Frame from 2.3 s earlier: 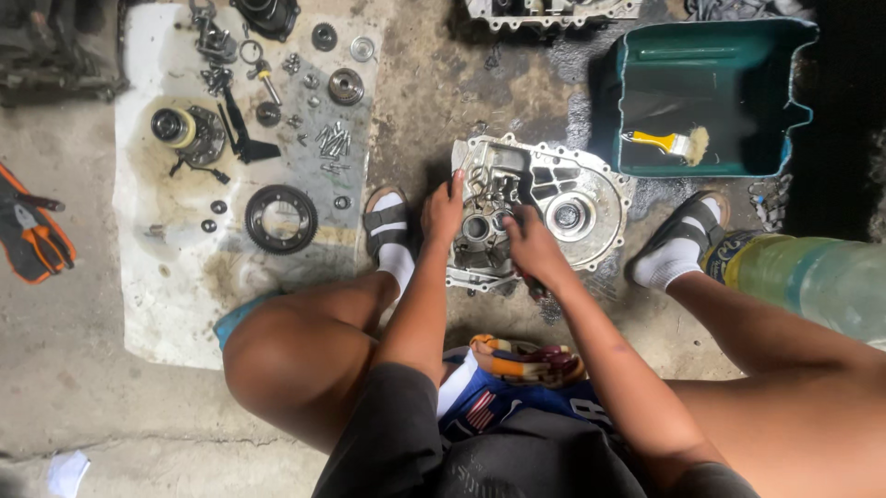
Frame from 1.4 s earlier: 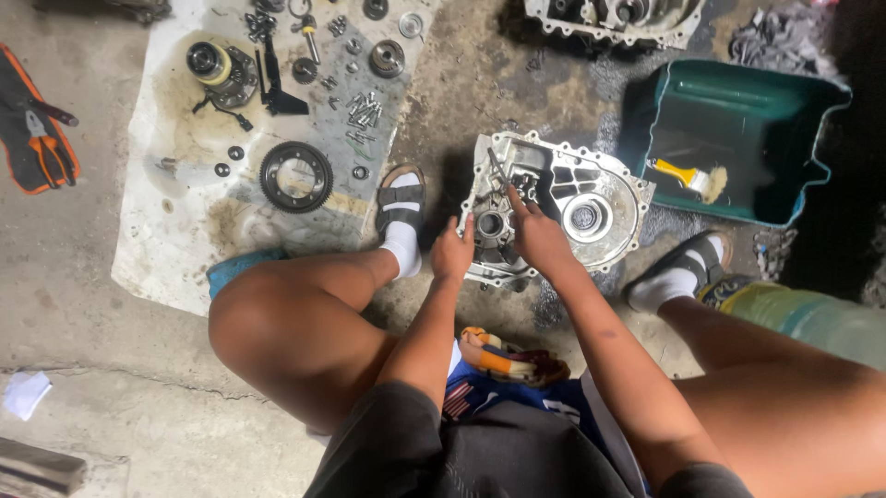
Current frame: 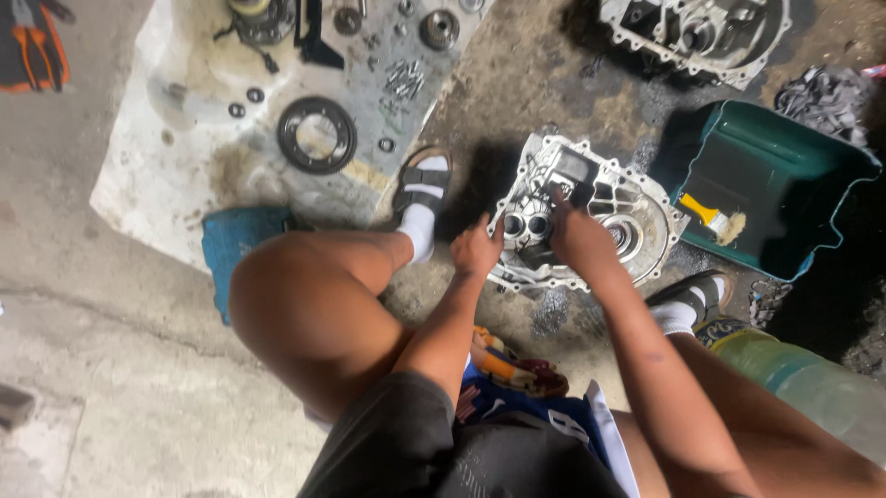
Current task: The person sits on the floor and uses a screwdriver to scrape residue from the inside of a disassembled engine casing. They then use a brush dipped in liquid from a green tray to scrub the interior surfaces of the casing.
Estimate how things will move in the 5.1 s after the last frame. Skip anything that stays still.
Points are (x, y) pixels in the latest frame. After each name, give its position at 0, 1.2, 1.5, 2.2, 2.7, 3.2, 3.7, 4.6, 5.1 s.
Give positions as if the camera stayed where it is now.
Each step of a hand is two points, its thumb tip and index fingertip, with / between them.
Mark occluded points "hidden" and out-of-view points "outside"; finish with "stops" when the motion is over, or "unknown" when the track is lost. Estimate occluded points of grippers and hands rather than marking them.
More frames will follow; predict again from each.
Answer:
long screwdriver with red and black handle: (565, 214) (565, 214) (548, 222) (604, 192) (617, 110) (601, 106) (609, 128) (615, 130) (593, 192)
right hand: (562, 225)/(558, 189) (557, 240)/(562, 188) (548, 244)/(547, 201) (583, 201)/(589, 199) (614, 127)/(588, 121) (603, 122)/(606, 122) (607, 138)/(588, 142) (597, 155)/(583, 156) (583, 207)/(574, 208)

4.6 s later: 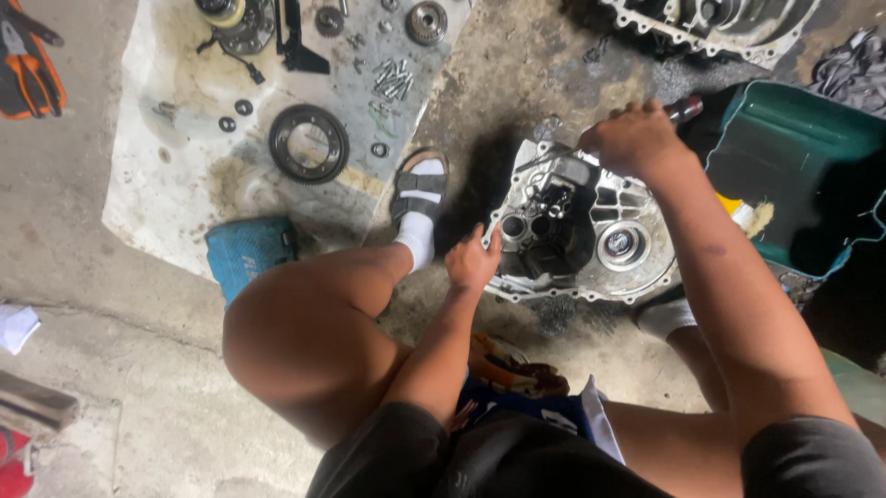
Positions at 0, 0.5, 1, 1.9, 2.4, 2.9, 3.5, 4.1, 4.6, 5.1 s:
long screwdriver with red and black handle: (616, 134) (591, 205) (545, 266) (561, 280) (576, 226) (574, 211) stops
left hand: (498, 225)/(482, 222) (500, 227)/(481, 222) (502, 232)/(470, 225) (499, 227)/(471, 219) (500, 227)/(476, 222) (504, 227)/(479, 223) (498, 223)/(491, 216) (490, 222)/(487, 222) (502, 229)/(487, 224) (503, 221)/(500, 224)
right hand: (595, 163)/(581, 162) (579, 222)/(571, 221) (546, 284)/(544, 273) (556, 291)/(563, 276) (556, 231)/(576, 223) (552, 214)/(562, 226) (550, 211)/(558, 222) (550, 212)/(561, 228) stops

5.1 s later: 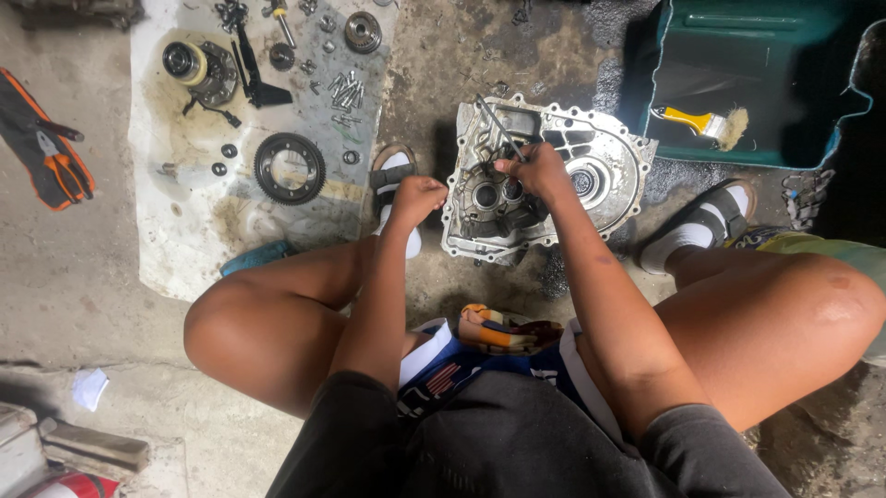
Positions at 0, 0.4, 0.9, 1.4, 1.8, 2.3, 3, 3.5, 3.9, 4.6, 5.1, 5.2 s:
left hand: (453, 185)/(454, 189) (460, 188)/(445, 187) (463, 187)/(446, 190) (432, 168)/(429, 169) (457, 214)/(451, 219) (449, 216)/(447, 222) (448, 217)/(450, 220) (450, 219)/(451, 220) (449, 222)/(451, 221) (454, 220)/(453, 223) (436, 218)/(431, 227) (435, 224)/(433, 227)

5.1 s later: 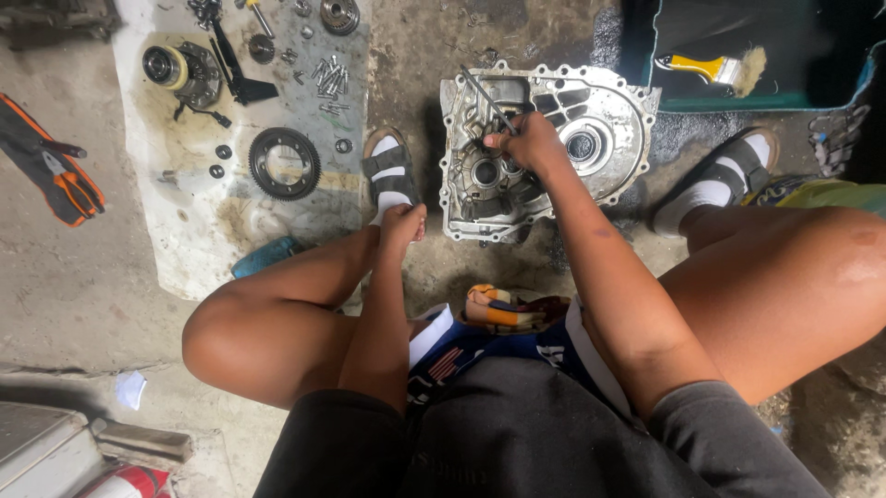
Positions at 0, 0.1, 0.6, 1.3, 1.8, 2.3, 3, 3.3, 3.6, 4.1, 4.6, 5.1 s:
long screwdriver with red and black handle: (511, 129) (512, 128) (513, 128) (513, 127) (505, 132) (538, 300) (521, 280) (522, 271) stops
left hand: (431, 201)/(427, 211) (431, 207)/(429, 211) (450, 225)/(447, 228) (469, 267)/(456, 252) (454, 146)/(438, 136) stops
right hand: (481, 141)/(504, 146) (483, 141)/(506, 145) (484, 142)/(505, 144) (483, 140)/(505, 144) (481, 145)/(511, 141) (520, 301)/(514, 286) (515, 283)/(521, 279) (518, 280)/(513, 261) (521, 277)/(514, 262) (520, 278)/(511, 262) (517, 278)/(508, 261) (518, 274)/(504, 257)

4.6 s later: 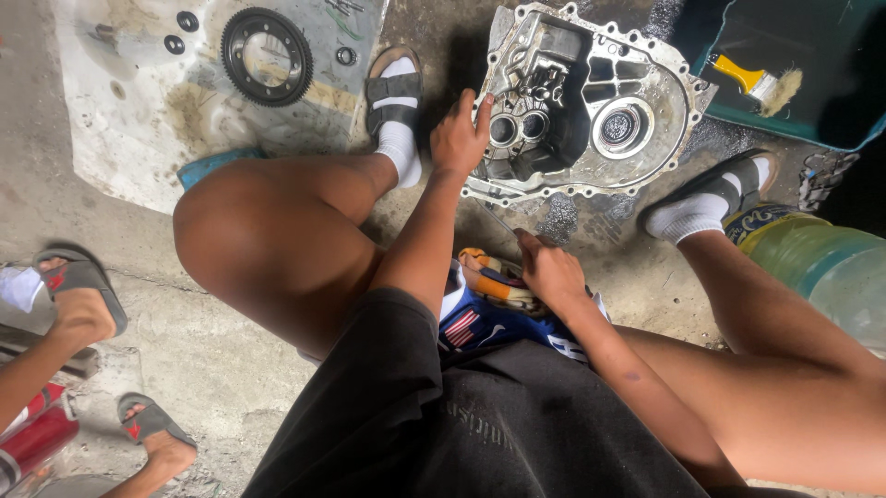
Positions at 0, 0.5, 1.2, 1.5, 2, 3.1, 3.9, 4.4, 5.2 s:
long screwdriver with red and black handle: (527, 245) (531, 243) (517, 246) (537, 243) (598, 174) (585, 125) (586, 108) stops
left hand: (494, 90)/(474, 81) (496, 88)/(477, 79) (501, 90)/(480, 80) (502, 90)/(480, 81) (499, 95)/(479, 86) (507, 94)/(488, 81) (489, 181)/(483, 195) (472, 186)/(472, 190) (474, 197)/(473, 200)
right hand: (524, 250)/(516, 230) (527, 247)/(515, 226) (519, 254)/(498, 236) (521, 246)/(521, 239) (560, 174)/(598, 142) (575, 112)/(595, 97) (580, 100)/(591, 94) (588, 94)/(595, 90) (590, 94)/(597, 90)

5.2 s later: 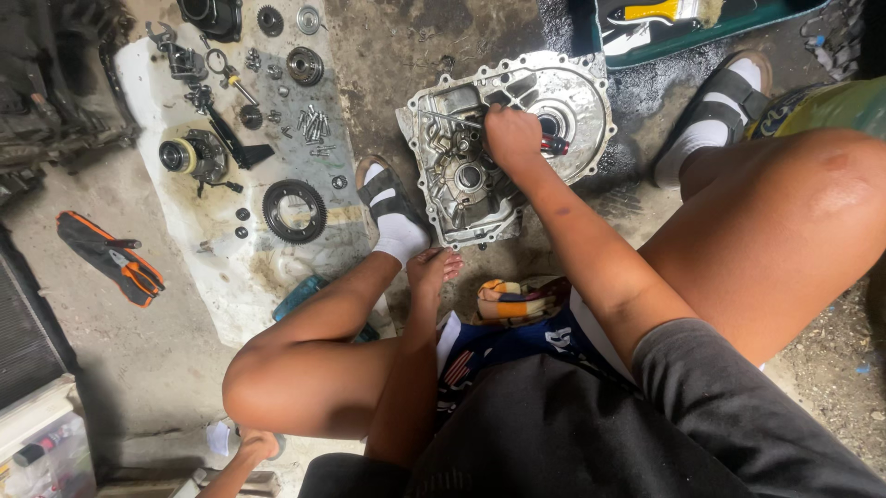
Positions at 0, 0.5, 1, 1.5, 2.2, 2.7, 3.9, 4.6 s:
long screwdriver with red and black handle: (496, 130) (507, 132) (507, 136) (506, 142) stops
left hand: (453, 244)/(455, 245) (449, 232)/(451, 247) (457, 217)/(456, 238) (459, 224)/(457, 240) (456, 233)/(455, 249) (453, 237)/(446, 256) (450, 238)/(447, 253) (421, 215)/(420, 218)

